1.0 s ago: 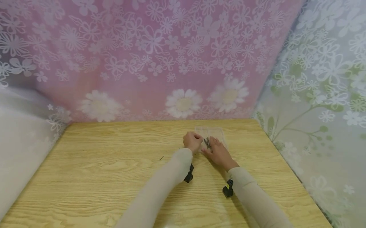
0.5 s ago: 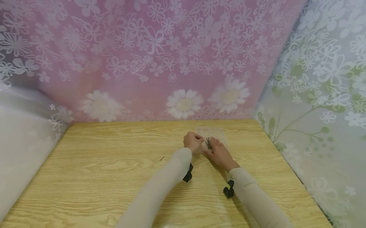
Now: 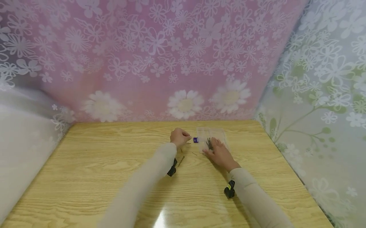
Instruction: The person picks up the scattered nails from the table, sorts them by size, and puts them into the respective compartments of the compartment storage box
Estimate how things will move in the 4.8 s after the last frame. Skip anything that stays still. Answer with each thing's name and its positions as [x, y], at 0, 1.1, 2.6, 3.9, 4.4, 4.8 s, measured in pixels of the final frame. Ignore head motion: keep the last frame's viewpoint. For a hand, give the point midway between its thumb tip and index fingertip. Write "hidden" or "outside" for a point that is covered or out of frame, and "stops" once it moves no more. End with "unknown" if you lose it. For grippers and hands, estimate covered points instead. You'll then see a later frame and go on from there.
long dark nail: [181, 161] [182, 160] [183, 155] [207, 139] [209, 142] hidden
left hand: [195, 137] [183, 164] [183, 159] [209, 141] [211, 143] [207, 141]

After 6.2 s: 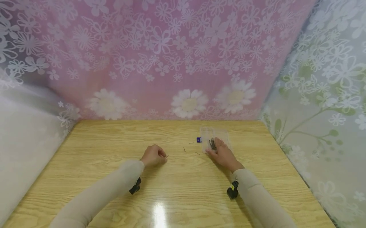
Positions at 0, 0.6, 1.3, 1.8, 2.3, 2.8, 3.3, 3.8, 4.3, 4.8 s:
short dark nail: [166, 156] [166, 158] [167, 157] [171, 153] [194, 142] [205, 142] [204, 143] hidden hidden hidden
left hand: [170, 159] [170, 160] [169, 159] [176, 153] [196, 142] [207, 143] [206, 145] [203, 143] [190, 142] [188, 146]

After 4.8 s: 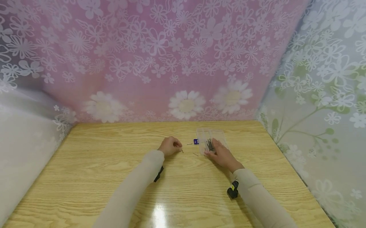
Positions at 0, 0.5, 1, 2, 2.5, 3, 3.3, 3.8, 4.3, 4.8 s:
short dark nail: [182, 151] [182, 152] [183, 151] [201, 143] [204, 146] [203, 148] hidden hidden hidden hidden
left hand: [186, 148] [186, 150] [187, 151] [202, 143] [206, 145] [207, 145] [204, 143] [198, 147] [199, 153] [199, 155]

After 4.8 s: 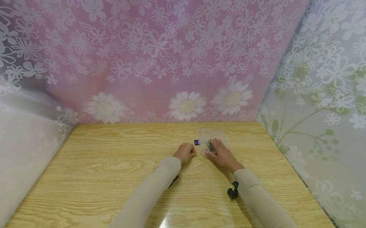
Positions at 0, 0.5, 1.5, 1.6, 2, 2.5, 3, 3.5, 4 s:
short dark nail: [197, 156] [195, 155] [203, 149] [203, 149] [203, 151] hidden hidden hidden hidden
left hand: [199, 155] [199, 154] [207, 145] [208, 146] [208, 146] [203, 140] [190, 136] [192, 144] [193, 145]

